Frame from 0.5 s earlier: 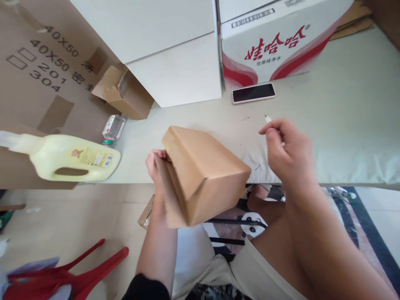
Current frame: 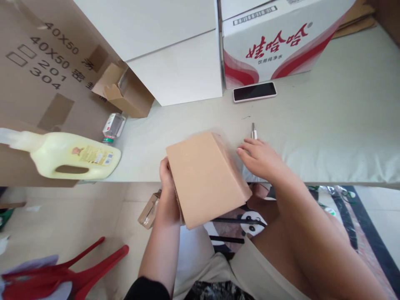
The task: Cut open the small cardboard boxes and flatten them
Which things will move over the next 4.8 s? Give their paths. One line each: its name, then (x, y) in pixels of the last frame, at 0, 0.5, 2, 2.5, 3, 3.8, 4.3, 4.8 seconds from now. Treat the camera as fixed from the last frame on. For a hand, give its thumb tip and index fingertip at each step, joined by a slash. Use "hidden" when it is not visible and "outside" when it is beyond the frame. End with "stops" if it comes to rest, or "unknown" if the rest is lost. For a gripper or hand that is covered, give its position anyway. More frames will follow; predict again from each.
white utility knife: (255, 140) (255, 150) stops
small brown cardboard box: (206, 178) (217, 159) (206, 142) (203, 152) (199, 164) (206, 149) (266, 53) outside
left hand: (172, 159)/(191, 167) (173, 144)/(182, 148) (170, 157)/(178, 160) (163, 157)/(175, 154) (156, 159)/(165, 156) (158, 152)/(165, 149) (209, 161)/(209, 153) (208, 161)/(209, 153)
right hand: (237, 149)/(237, 157) (234, 146)/(239, 129) (237, 143)/(235, 147) (245, 144)/(242, 151) (240, 144)/(237, 146) (241, 147)/(246, 156) (271, 118)/(266, 125) unknown

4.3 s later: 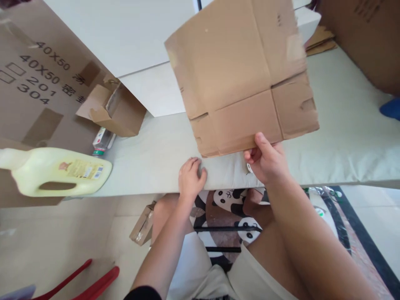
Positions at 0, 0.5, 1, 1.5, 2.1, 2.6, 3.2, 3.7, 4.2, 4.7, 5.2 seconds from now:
small brown cardboard box: (242, 77) (294, 27) outside outside hidden hidden hidden hidden hidden hidden hidden
small brown cardboard box: (115, 111) (115, 111) (115, 111) (115, 111) (111, 109) (152, 146) (190, 141) (203, 141) (202, 148) (206, 152) (184, 145)
left hand: (202, 170)/(202, 162) (201, 170)/(202, 162) (200, 170)/(201, 162) (186, 167)/(190, 161) (125, 127)/(123, 120) (129, 177)/(124, 162) (162, 164)/(142, 142) (175, 151)/(166, 137) (178, 142)/(167, 125) (200, 182)/(189, 141) (159, 156)/(173, 152)

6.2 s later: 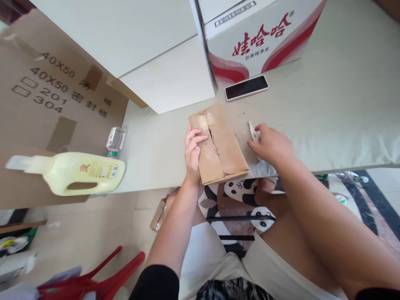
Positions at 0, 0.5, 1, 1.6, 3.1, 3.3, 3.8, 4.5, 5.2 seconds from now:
white utility knife: (254, 136) (262, 107) (268, 130) (247, 132) (244, 137) (247, 136) (255, 136) (249, 136) (258, 127)
small brown cardboard box: (217, 146) (225, 147) (241, 149) (239, 149) (237, 148) (237, 148) (239, 148) (237, 147) (242, 152)
left hand: (197, 146)/(207, 139) (207, 148)/(214, 142) (237, 157)/(238, 144) (234, 161)/(236, 146) (234, 161)/(236, 147) (234, 162)/(236, 147) (234, 162)/(236, 148) (234, 161)/(237, 148) (224, 166)/(226, 151)
right hand: (251, 141)/(253, 133) (260, 123)/(257, 108) (250, 129)/(245, 118) (238, 137)/(232, 128) (238, 142)/(232, 133) (240, 137)/(235, 134) (246, 138)/(242, 137) (243, 139)/(238, 137) unknown

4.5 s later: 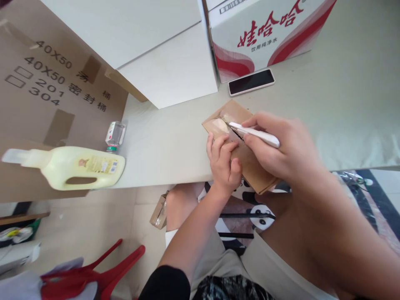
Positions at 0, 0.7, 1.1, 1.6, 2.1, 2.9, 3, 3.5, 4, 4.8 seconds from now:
white utility knife: (254, 133) (263, 124) (266, 121) hidden hidden hidden hidden hidden (241, 144) (241, 144)
small brown cardboard box: (241, 145) (245, 150) (224, 145) (225, 142) (214, 138) (208, 140) (212, 140) (215, 144) (203, 165) (197, 144)
left hand: (238, 159)/(240, 146) (226, 164)/(229, 149) (192, 163)/(197, 155) (190, 157)/(191, 154) (176, 166)/(184, 154) (176, 155)/(177, 158) (177, 157)/(177, 158) (179, 159)/(173, 158) (168, 159)/(170, 152) (138, 136)/(158, 130)

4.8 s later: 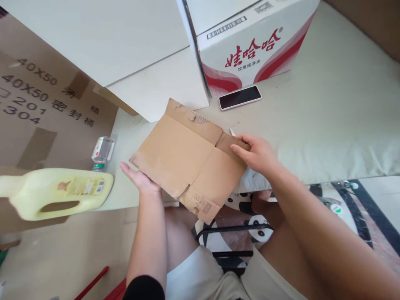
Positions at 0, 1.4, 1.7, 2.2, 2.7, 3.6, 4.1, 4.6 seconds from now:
small brown cardboard box: (191, 160) outside hidden hidden hidden hidden hidden hidden
small brown cardboard box: (118, 101) (118, 101) (118, 101) (118, 101) (125, 115) (173, 134) (212, 150) (225, 147)
left hand: (127, 156)/(150, 148) (155, 150)/(154, 164) (152, 148)/(154, 162) (139, 162)/(135, 160) (113, 173)/(80, 178) (80, 196)/(83, 187) (104, 174)/(119, 156) (135, 162)/(156, 151)
right hand: (231, 146)/(231, 146) (283, 97)/(283, 97) (258, 136)/(264, 125) (210, 126)/(213, 127) (96, 152)/(87, 150) unknown

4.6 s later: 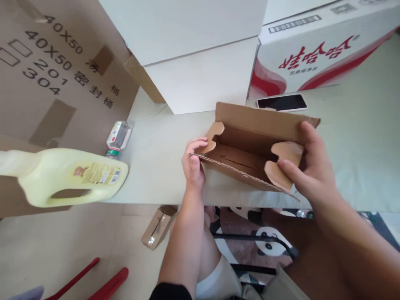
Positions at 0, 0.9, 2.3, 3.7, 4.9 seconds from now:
white utility knife: (281, 165) (281, 165) (281, 165) hidden (332, 205)
small brown cardboard box: (253, 152) (253, 163) (234, 157) (235, 156) (235, 159)
left hand: (190, 155)/(207, 146) (209, 142)/(216, 138) (206, 153)/(202, 133) (214, 152)/(211, 140) (215, 154)/(213, 141)
right hand: (279, 159)/(296, 124) (302, 172)/(293, 149) (272, 187)/(264, 174) unknown

